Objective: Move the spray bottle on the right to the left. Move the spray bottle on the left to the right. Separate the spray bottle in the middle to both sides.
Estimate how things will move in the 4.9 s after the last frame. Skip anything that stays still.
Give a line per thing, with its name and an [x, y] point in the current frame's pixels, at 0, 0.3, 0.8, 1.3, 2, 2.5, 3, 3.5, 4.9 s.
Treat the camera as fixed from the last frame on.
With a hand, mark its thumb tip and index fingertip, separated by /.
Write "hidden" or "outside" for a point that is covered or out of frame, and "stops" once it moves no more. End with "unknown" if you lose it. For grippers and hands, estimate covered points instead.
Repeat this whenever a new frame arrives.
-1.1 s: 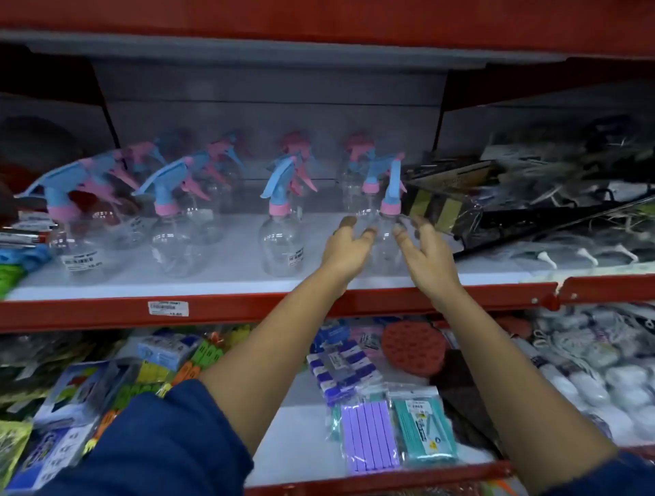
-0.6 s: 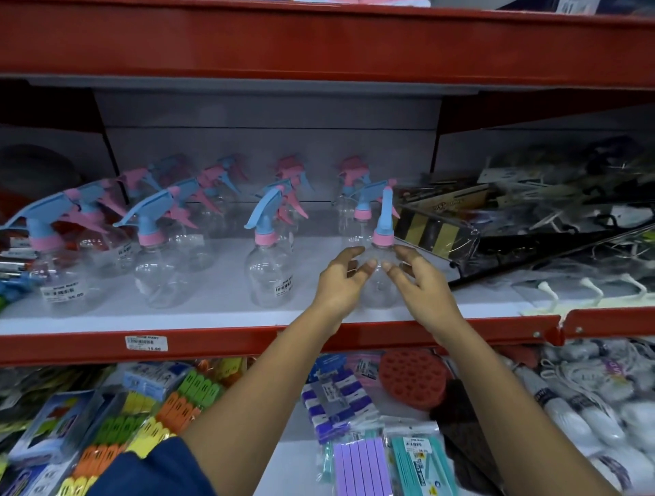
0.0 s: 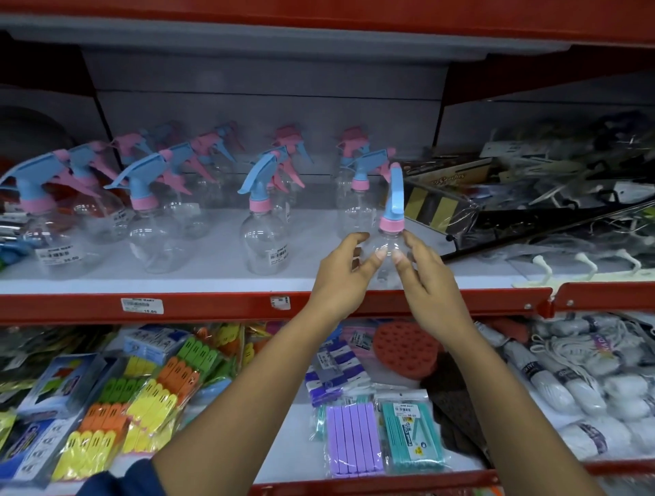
clear spray bottle with blue and pink trigger: [262, 219] [262, 219] [258, 219] [254, 236] stops
clear spray bottle with blue and pink trigger: [148, 216] [148, 216] [148, 216] [148, 216] [148, 216] [132, 226] [90, 236] stops
clear spray bottle with blue and pink trigger: [45, 218] [45, 218] [45, 218] [45, 218] [45, 218] [45, 218] [45, 218] [41, 218] [4, 233]
left hand: [386, 247]/[372, 231] [323, 245]/[310, 223] [250, 218]/[242, 206] [248, 243]/[246, 227] [126, 229]/[113, 211] [122, 237]/[125, 225] [5, 242]/[9, 228] [18, 231]/[23, 230] outside
right hand: [395, 252]/[398, 224] [405, 254]/[406, 240] [258, 227]/[270, 209] [259, 246]/[263, 225] [148, 239]/[164, 219] [126, 237]/[154, 218] [57, 248]/[70, 233] [41, 244]/[71, 212] [21, 263]/[26, 237]

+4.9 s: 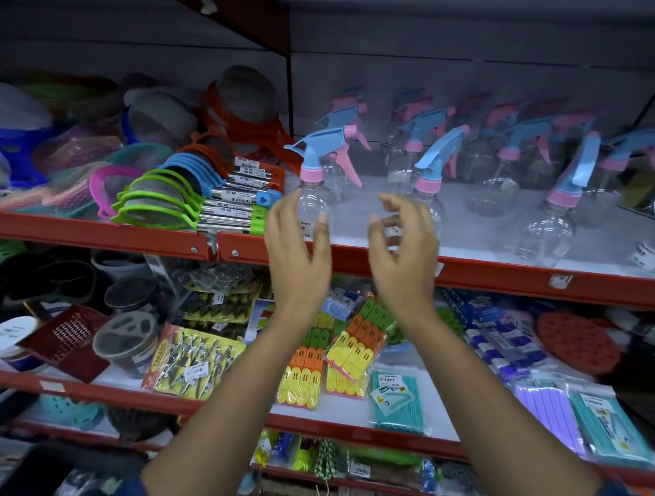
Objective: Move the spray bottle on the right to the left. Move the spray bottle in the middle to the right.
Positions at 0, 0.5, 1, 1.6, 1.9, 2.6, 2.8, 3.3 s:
clear spray bottle with blue and pink trigger: [645, 245] [645, 245] [645, 245] [645, 245] [645, 245] [645, 245] outside outside
left hand: [323, 214]/[306, 190] [423, 233]/[412, 210] [422, 231]/[410, 205] [567, 248]/[545, 220] [572, 223]/[542, 216] outside outside outside
right hand: [378, 217]/[378, 193] [450, 215]/[441, 201] [463, 237]/[458, 211] [582, 215]/[569, 204] [599, 227]/[576, 216] outside outside outside

